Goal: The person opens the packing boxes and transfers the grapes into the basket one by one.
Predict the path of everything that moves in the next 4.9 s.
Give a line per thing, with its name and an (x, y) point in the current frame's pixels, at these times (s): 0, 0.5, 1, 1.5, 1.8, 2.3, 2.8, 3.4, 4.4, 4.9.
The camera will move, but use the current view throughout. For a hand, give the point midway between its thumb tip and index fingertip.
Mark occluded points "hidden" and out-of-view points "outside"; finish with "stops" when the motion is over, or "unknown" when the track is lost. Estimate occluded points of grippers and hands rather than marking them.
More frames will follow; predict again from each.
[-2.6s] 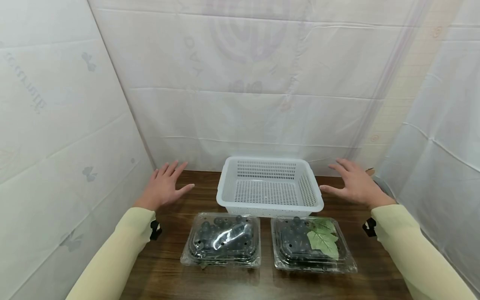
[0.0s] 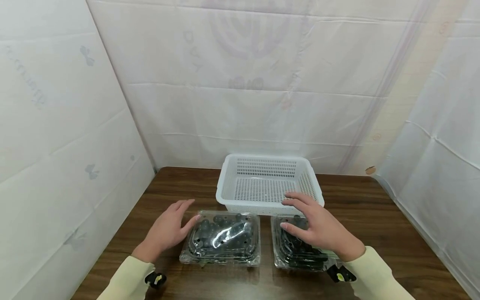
left hand: (190, 210) (191, 213) (187, 215) (184, 222) (186, 224) (187, 223) (186, 226) (185, 230) stops
right hand: (276, 215) (264, 225) (252, 236) (239, 250) (236, 253) (236, 256) (235, 256) (234, 256) (223, 255) (207, 256)

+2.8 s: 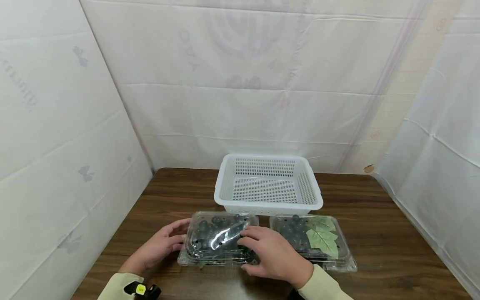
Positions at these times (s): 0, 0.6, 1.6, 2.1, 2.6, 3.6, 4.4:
right hand: (234, 257) (233, 257) (221, 257) (206, 258) (197, 256) (184, 255) (182, 254)

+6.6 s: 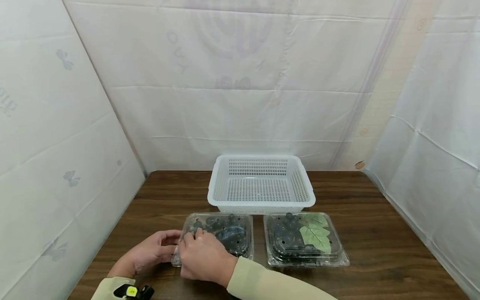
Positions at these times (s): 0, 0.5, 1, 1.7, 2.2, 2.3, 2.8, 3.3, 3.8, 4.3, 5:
right hand: (179, 255) (177, 253) (177, 253) (177, 255) (176, 254) (176, 254) (176, 254) (178, 254) (179, 253) (181, 257) (199, 254)

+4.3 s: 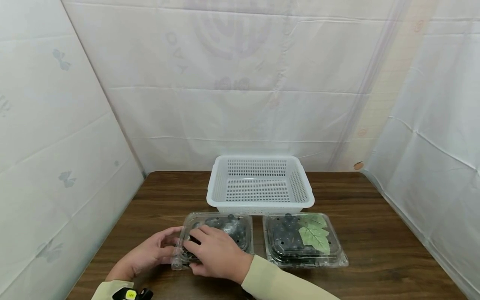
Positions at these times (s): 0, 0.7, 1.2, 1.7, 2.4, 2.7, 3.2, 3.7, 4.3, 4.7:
right hand: (180, 257) (198, 255) (217, 252) (228, 253) (231, 253) (231, 253) (231, 253) (233, 253) stops

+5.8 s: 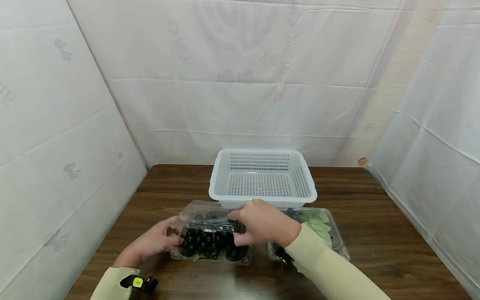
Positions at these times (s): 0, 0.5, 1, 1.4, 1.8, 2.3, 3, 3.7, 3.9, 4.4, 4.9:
clear plastic clamshell box: (214, 233) (207, 238) (203, 240) (202, 240) (201, 240) (198, 241) (197, 245) (202, 244) (203, 244) (204, 247) (203, 247)
bunch of dark grapes: (213, 238) (206, 244) (197, 248) (196, 247) (194, 248) (190, 250) (180, 248) stops
left hand: (176, 228) (172, 229) (169, 225) (169, 220) (145, 221) (149, 244) (152, 223) (154, 221) (155, 221) (155, 223) (156, 229)
right hand: (227, 230) (220, 215) (221, 212) (221, 212) (218, 210) (219, 215) (236, 244) (245, 240) (252, 230) (251, 218) (228, 217)

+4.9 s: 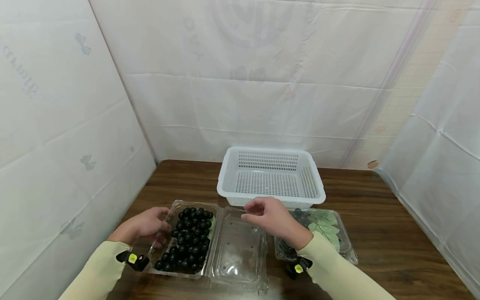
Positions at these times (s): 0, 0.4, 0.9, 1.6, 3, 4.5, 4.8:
right hand: (236, 215) (223, 212) (210, 212) (195, 209) (190, 219) (180, 220) (179, 219)

